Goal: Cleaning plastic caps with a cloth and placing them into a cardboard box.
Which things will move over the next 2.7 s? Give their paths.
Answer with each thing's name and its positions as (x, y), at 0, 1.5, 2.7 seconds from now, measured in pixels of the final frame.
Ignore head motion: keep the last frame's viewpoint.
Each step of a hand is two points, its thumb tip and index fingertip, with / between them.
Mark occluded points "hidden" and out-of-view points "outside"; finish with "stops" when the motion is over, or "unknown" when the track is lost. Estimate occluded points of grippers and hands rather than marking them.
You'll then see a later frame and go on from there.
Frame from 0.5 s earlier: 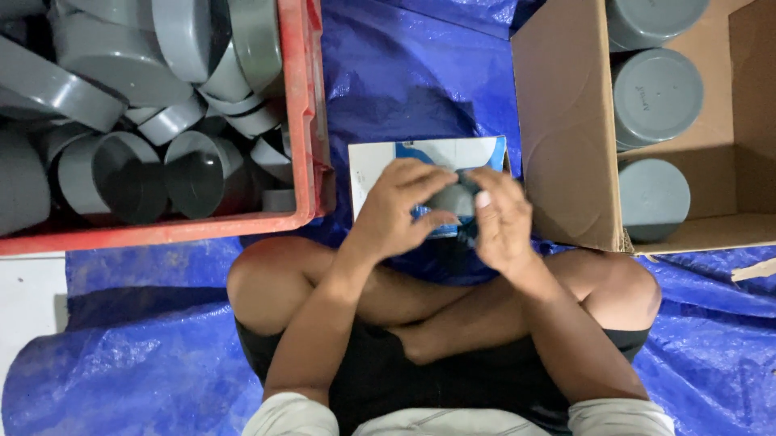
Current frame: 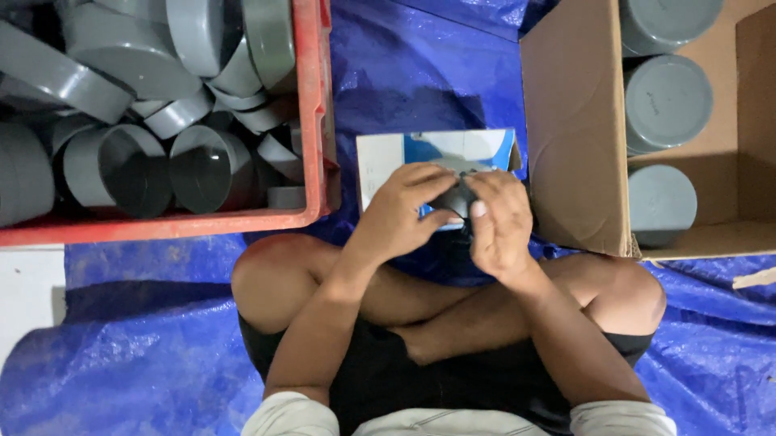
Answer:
gray plastic cap: (453, 197) (467, 170) (452, 197)
dark blue cloth: (468, 184) (490, 178) (468, 187)
left hand: (457, 217)/(457, 180) (451, 197)/(461, 168) (469, 212)/(459, 188)
right hand: (479, 205)/(465, 180) (515, 173)/(497, 168) (483, 201)/(467, 185)

